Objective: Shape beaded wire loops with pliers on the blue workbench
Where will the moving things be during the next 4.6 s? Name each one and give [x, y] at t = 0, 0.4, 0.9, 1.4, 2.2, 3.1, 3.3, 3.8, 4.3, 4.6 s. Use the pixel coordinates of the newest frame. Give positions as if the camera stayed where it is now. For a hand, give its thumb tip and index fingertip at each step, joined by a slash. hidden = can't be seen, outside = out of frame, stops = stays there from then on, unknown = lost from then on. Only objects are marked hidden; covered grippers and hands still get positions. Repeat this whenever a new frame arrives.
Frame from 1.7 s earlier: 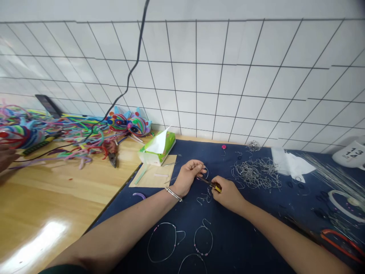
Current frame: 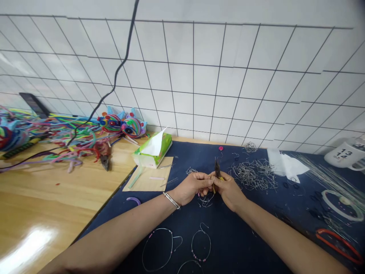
yellow-handled pliers: [218, 173] [218, 173] [219, 173] [220, 173] [222, 174] [215, 182] [215, 182] [219, 178] stops
right hand: [213, 177]/[210, 176] [214, 179]/[210, 175] [215, 176]/[214, 181] [217, 177]/[217, 182] [219, 178]/[218, 181] [215, 184]/[214, 185] [215, 184]/[214, 185] [217, 181]/[216, 184] stops

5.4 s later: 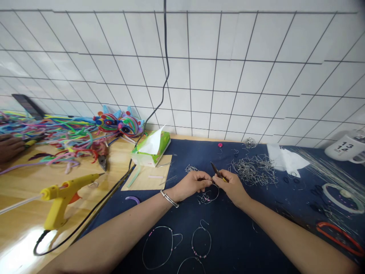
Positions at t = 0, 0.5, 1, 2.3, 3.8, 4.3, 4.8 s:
small beaded wire loop: [211, 193] [211, 192] [211, 190] [204, 179] stops
left hand: [212, 182]/[213, 184] [212, 183]/[212, 186] [210, 181]/[211, 185] [204, 171]/[205, 174] [201, 174]/[204, 177] stops
right hand: [216, 178]/[216, 181] [217, 177]/[216, 181] [216, 177]/[216, 181] [221, 174]/[221, 174] [223, 174]/[223, 176] stops

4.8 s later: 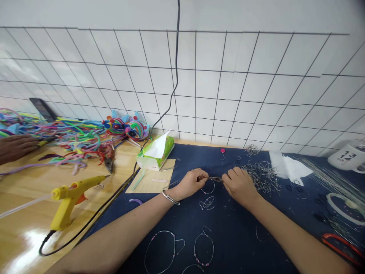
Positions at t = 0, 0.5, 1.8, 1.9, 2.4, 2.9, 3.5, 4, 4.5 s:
small beaded wire loop: [208, 186] [207, 185] [213, 190] [213, 190] [212, 193] [210, 193] [210, 193] [209, 195] [206, 194]
left hand: [205, 179]/[208, 182] [204, 180]/[207, 183] [209, 184]/[212, 186] [209, 184]/[212, 187] [213, 186]/[214, 186] [213, 182]/[213, 185] [214, 184]/[213, 183] [213, 185]/[214, 185] [212, 184]/[211, 185]
right hand: [226, 179]/[227, 180] [227, 179]/[227, 182] [219, 182]/[219, 183] [219, 182]/[219, 184] [219, 183]/[218, 185] [218, 183]/[217, 185] [217, 185]/[217, 188] [218, 185]/[217, 188] [218, 184]/[217, 184]

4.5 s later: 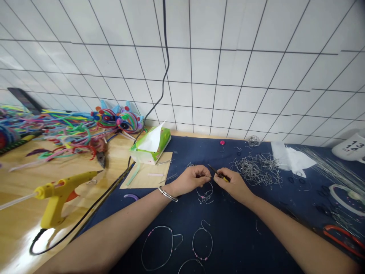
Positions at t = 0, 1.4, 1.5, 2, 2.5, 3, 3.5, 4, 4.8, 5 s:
yellow-handled pliers: [219, 175] [209, 197] [209, 198] [210, 196] [213, 197] [213, 197] [213, 197] [213, 196] [222, 169] [220, 171]
small beaded wire loop: [205, 190] [201, 172] [201, 173] [202, 174] [204, 176] [205, 178] [205, 182] [203, 174] stops
left hand: [211, 179]/[210, 180] [200, 163]/[200, 164] [201, 164]/[200, 164] [202, 165]/[201, 165] [204, 167]/[204, 167] [206, 168]/[204, 169] [208, 173]/[207, 173] [204, 165]/[203, 166] stops
right hand: [218, 178]/[216, 179] [211, 205]/[214, 195] [211, 207]/[213, 196] [218, 214]/[220, 210] [207, 186]/[209, 178] [209, 185]/[213, 182] [215, 174]/[217, 175] [223, 210]/[216, 190] [225, 172]/[223, 174] [222, 175]/[220, 176]

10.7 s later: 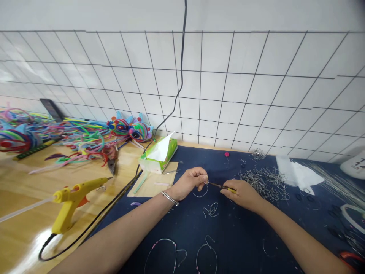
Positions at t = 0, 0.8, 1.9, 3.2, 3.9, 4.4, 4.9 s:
small beaded wire loop: [200, 189] [204, 188] [203, 186] [212, 195] [209, 189] stops
left hand: [209, 176]/[207, 179] [209, 181]/[208, 178] [209, 180]/[212, 177] [213, 182]/[212, 186] [208, 177]/[208, 181] stops
right hand: [222, 191]/[224, 192] [225, 190]/[227, 188] [224, 191]/[225, 189] [220, 190]/[220, 194] [225, 187]/[230, 184] stops

